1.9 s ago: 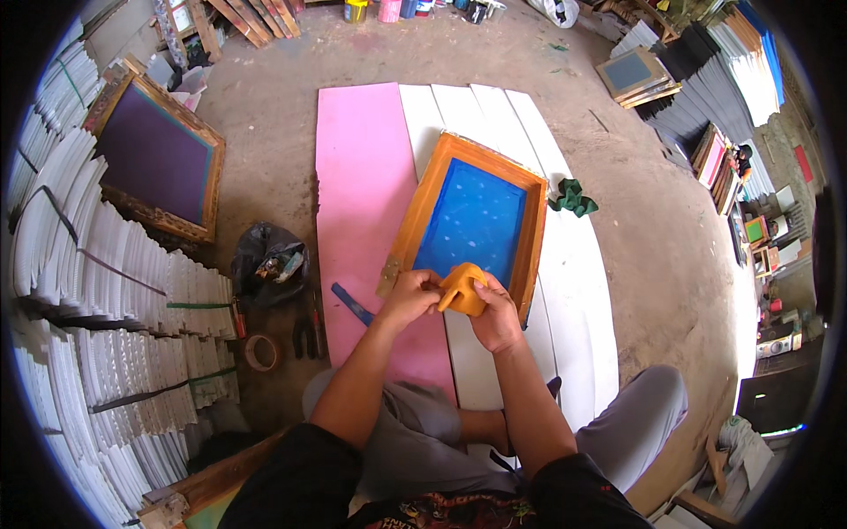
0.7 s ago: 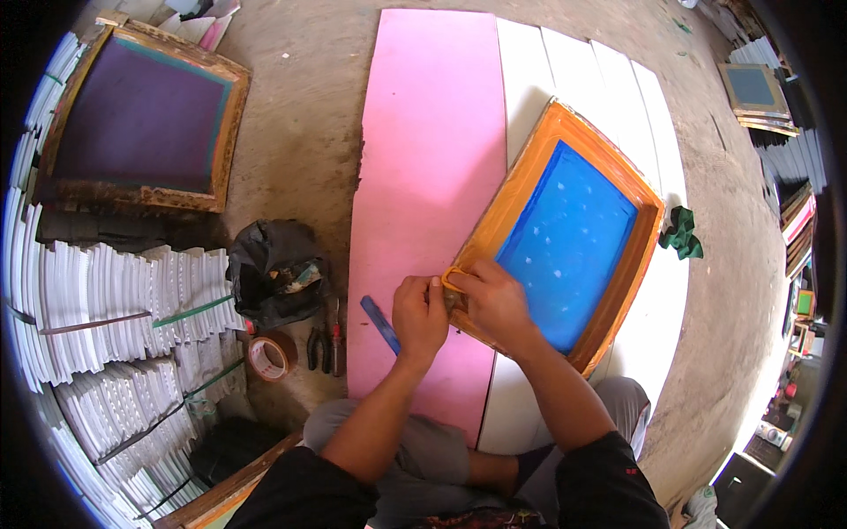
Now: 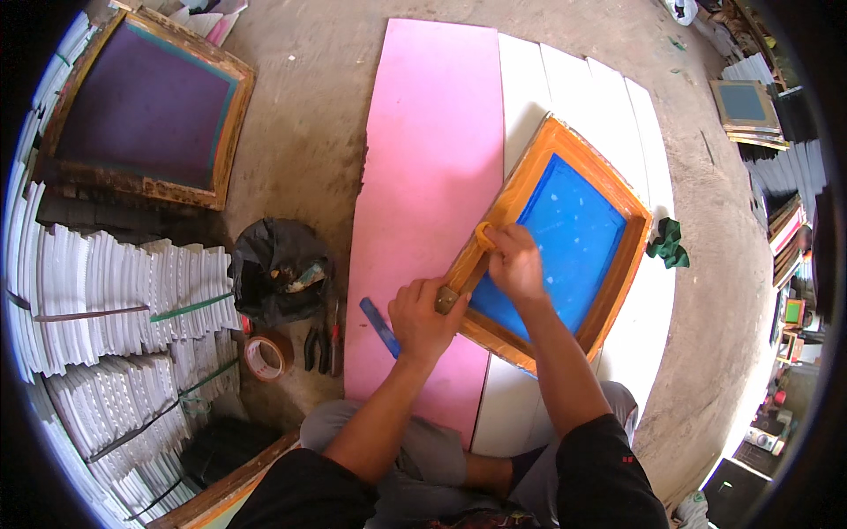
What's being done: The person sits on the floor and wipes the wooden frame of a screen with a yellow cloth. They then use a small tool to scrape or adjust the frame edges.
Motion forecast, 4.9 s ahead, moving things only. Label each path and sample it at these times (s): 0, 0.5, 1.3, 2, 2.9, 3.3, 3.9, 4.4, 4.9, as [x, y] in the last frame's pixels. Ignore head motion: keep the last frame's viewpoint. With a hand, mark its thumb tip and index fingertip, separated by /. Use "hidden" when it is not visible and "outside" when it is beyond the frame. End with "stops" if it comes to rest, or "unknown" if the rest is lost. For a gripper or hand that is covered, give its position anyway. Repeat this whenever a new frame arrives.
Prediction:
yellow cloth: [484, 235] [501, 213] [487, 232] [472, 249] [508, 189] [494, 214] [514, 176] hidden hidden
left hand: [462, 297]/[445, 282] [458, 300]/[443, 286] [458, 298]/[429, 283] [461, 298]/[441, 271] [449, 327]/[429, 312] [467, 298]/[442, 287] [464, 299]/[441, 291] stops
right hand: [498, 250]/[487, 232] [510, 225]/[504, 207] [455, 278]/[444, 274] [484, 257]/[477, 249] [515, 193]/[513, 189] [501, 216]/[502, 214] [518, 176]/[517, 171] [522, 137]/[527, 141] [523, 141]/[530, 143]

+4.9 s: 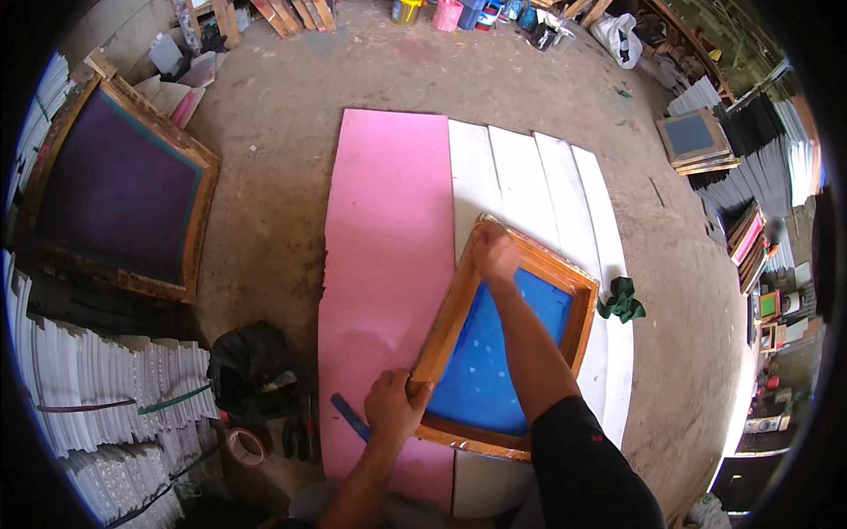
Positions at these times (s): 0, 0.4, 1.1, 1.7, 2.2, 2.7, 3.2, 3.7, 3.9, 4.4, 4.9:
yellow cloth: hidden hidden hidden [513, 235] [515, 241] [537, 258] [531, 256] [525, 252] [555, 277] [550, 270] [573, 282]
right hand: [474, 231]/[481, 230] [477, 237]/[481, 236] [479, 219]/[483, 222] [516, 231]/[519, 233] [513, 233]/[516, 237] [540, 254]/[539, 256] [531, 253]/[533, 254] [526, 251]/[528, 252] [559, 273]/[561, 274] [555, 269]/[558, 268] [579, 278]/[579, 282]

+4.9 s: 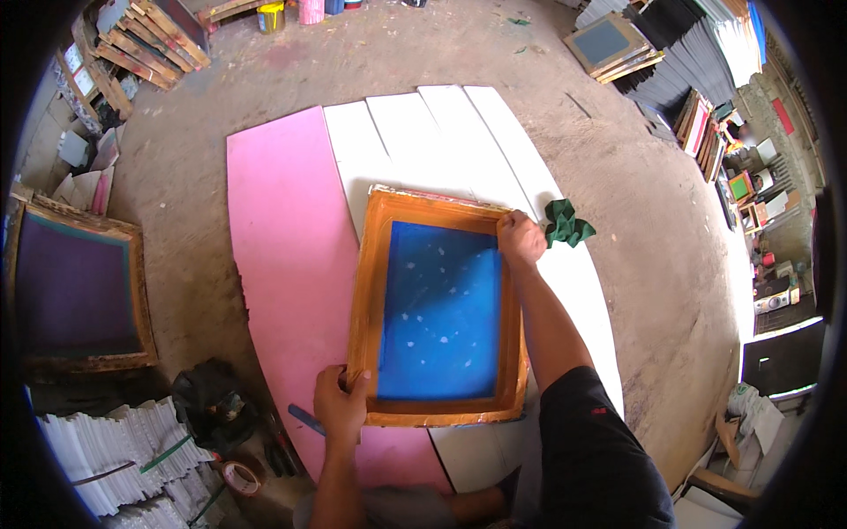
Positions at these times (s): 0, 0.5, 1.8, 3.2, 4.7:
yellow cloth: [504, 224] hidden [397, 223] [518, 252] [513, 298]
right hand: [509, 218]/[512, 222] [429, 207]/[433, 206] [387, 199]/[389, 196] [525, 229]/[527, 229] [520, 286]/[527, 284]

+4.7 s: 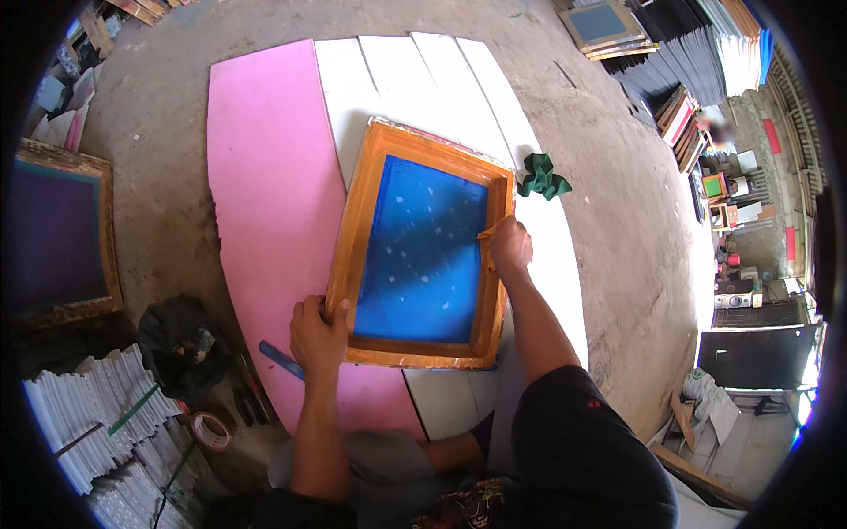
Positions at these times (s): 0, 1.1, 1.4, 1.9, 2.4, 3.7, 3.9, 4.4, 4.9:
yellow cloth: [488, 241] [473, 328] [474, 323] [474, 327] [467, 334] [430, 356] [390, 354] [389, 357] [344, 353]
left hand: [345, 303]/[324, 305] [344, 295]/[322, 297] [345, 293]/[323, 294] [344, 290]/[323, 293] [338, 287]/[320, 286] [331, 296]/[317, 293] [331, 296]/[318, 293] [324, 296]/[319, 296] [312, 294]/[315, 296]
right hand: [497, 230]/[503, 228] [486, 314]/[492, 321] [489, 303]/[494, 309] [492, 311]/[496, 319] [486, 326]/[489, 333] [431, 353]/[430, 348] [388, 350]/[387, 343] [395, 352]/[391, 341] [349, 348]/[351, 344]

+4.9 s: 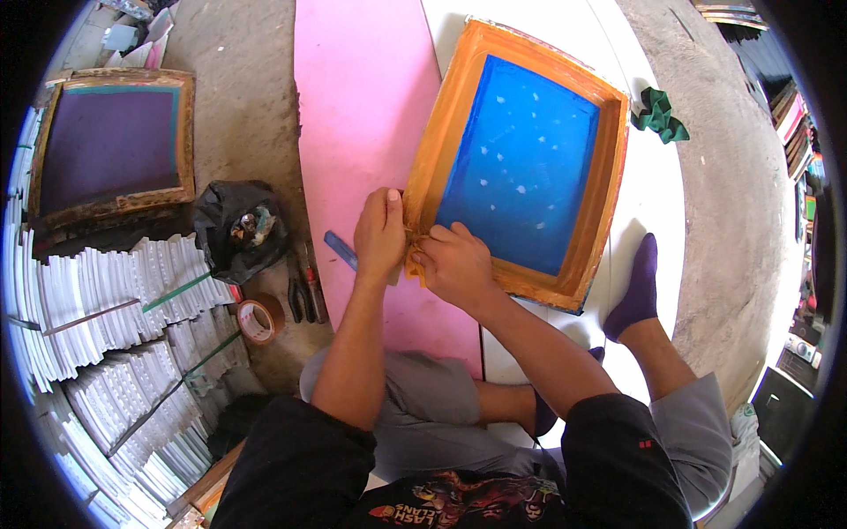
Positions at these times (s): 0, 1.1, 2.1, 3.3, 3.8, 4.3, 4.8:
yellow cloth: [416, 261] [423, 271] [428, 264] [454, 274] [470, 279] [559, 303] [489, 244]
left hand: [391, 191]/[396, 196] [388, 190]/[395, 198] [388, 187]/[393, 195] [393, 191]/[398, 201] [390, 190]/[394, 203] [390, 188]/[394, 202] [418, 200]/[407, 192]
right hand: [422, 257]/[425, 252] [425, 246]/[426, 247] [434, 260]/[440, 255] [464, 281]/[473, 261] [477, 275]/[485, 265] [564, 300]/[570, 288] [498, 227]/[500, 217]

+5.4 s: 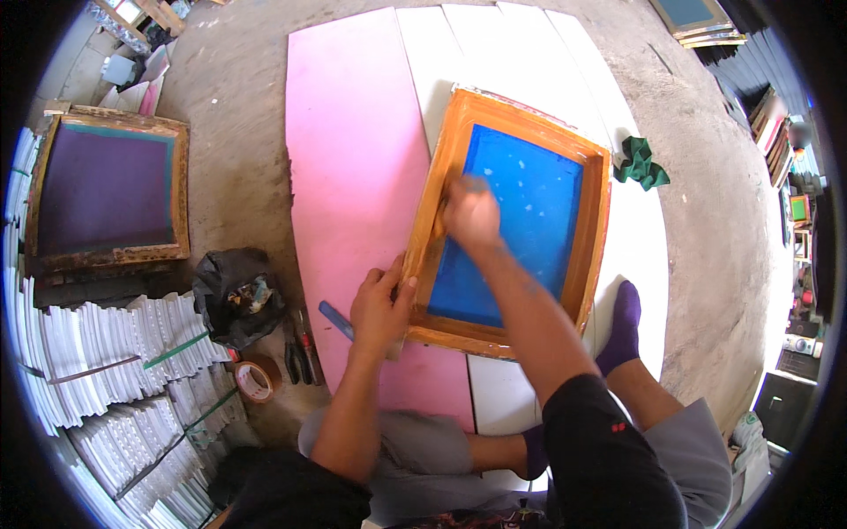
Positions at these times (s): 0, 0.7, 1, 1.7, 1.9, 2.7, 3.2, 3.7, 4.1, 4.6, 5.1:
yellow cloth: [443, 212] [452, 196] [467, 142] [460, 171] [462, 147] [429, 314] [427, 316] [419, 317] [425, 320] [435, 321] [544, 341]
right hand: [455, 195]/[453, 192] [464, 178]/[461, 173] [477, 122]/[473, 115] [471, 150]/[467, 144] [474, 132]/[473, 129] [444, 321]/[429, 317] [440, 315]/[425, 312] [431, 319]/[426, 321] [437, 318]/[426, 316] [451, 321]/[438, 321] [546, 344]/[538, 341]

